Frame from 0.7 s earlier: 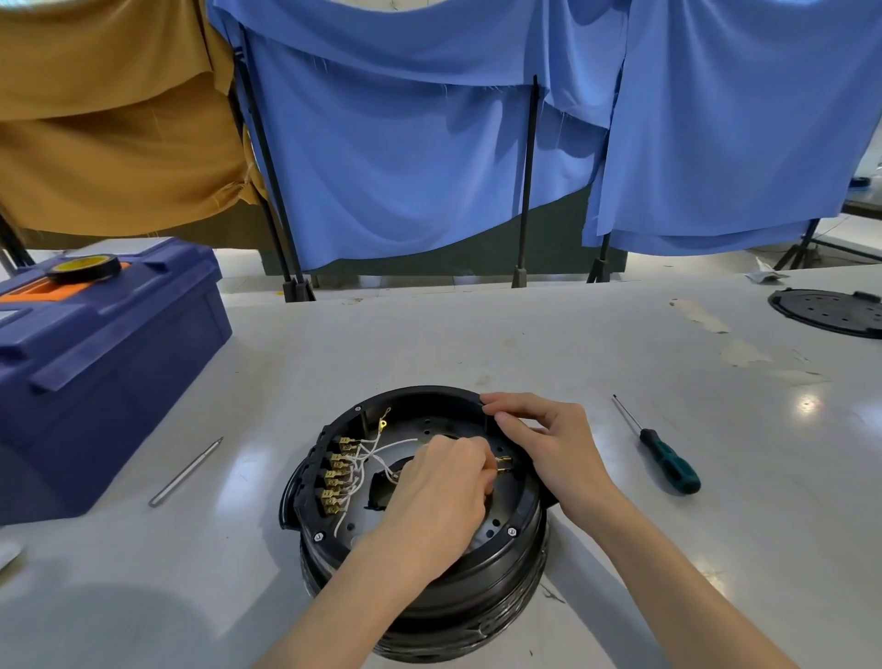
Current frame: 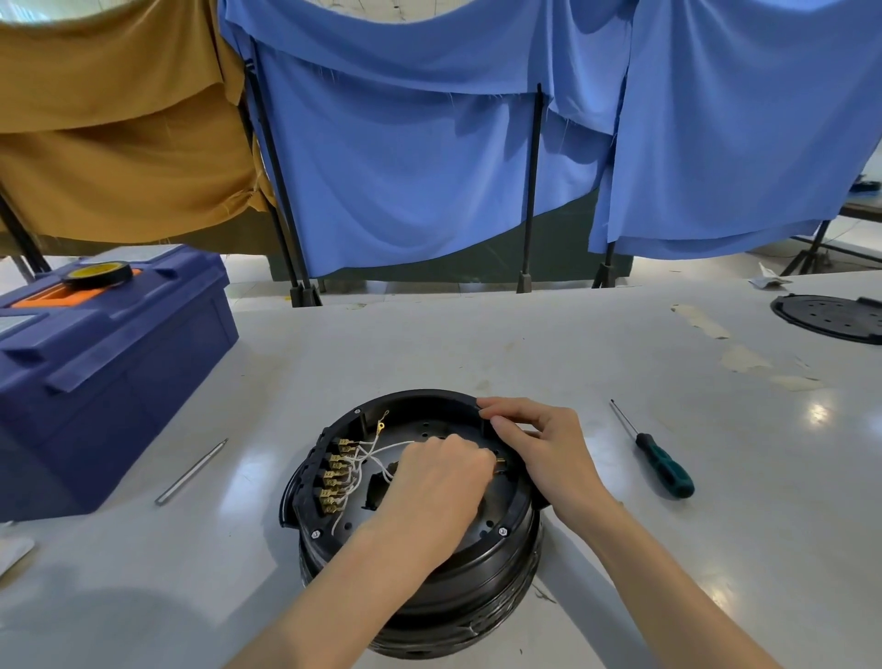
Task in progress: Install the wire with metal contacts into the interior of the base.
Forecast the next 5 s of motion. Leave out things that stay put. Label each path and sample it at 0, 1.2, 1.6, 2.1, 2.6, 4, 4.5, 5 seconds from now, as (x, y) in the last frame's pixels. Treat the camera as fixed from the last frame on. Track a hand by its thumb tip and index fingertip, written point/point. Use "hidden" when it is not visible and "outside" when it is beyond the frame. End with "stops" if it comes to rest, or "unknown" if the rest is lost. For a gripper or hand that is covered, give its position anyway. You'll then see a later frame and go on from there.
white wire with metal contacts: (409, 443) (398, 445) (394, 444) (408, 444) (414, 443) (477, 455) (436, 447) (430, 442)
left hand: (481, 459)/(482, 456) (462, 461)/(465, 472) (467, 452)/(474, 452) (473, 467)/(464, 453) (470, 474)/(474, 475) (492, 458)/(479, 458) (483, 475)/(486, 486) (475, 471)/(476, 475)
right hand: (497, 419)/(479, 417) (495, 465)/(488, 463) (504, 465)/(495, 477) (496, 465)/(492, 472) (526, 414)/(506, 414) (511, 422)/(501, 416) (500, 428)/(494, 415) (501, 426)/(495, 416)

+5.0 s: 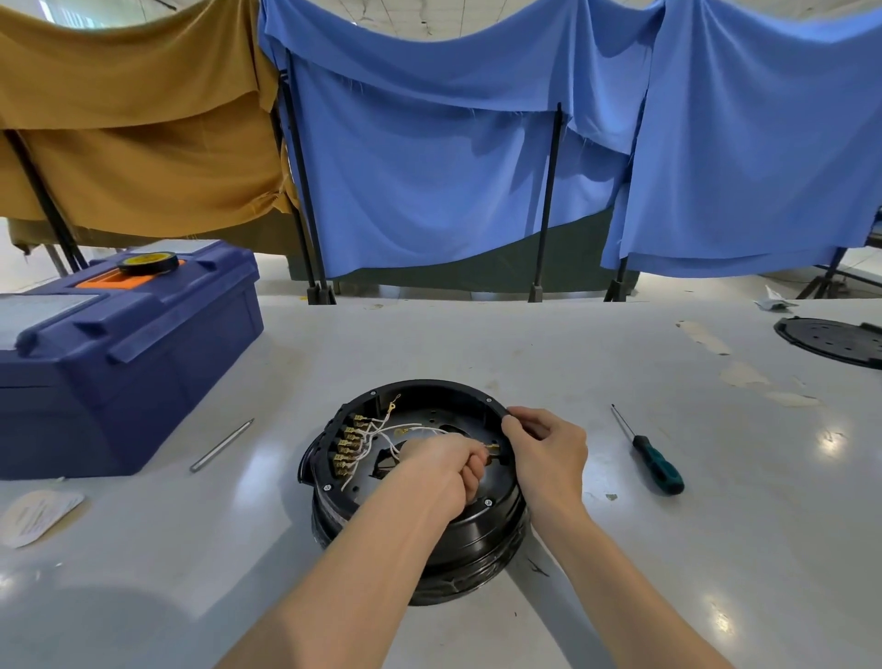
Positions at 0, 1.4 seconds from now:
round black appliance base: (418, 486) (467, 456)
white wire with metal contacts: (441, 432) (484, 411)
left hand: (482, 458)/(482, 459) (374, 405)/(389, 405)
right hand: (507, 419)/(502, 409) (528, 392)/(529, 384)

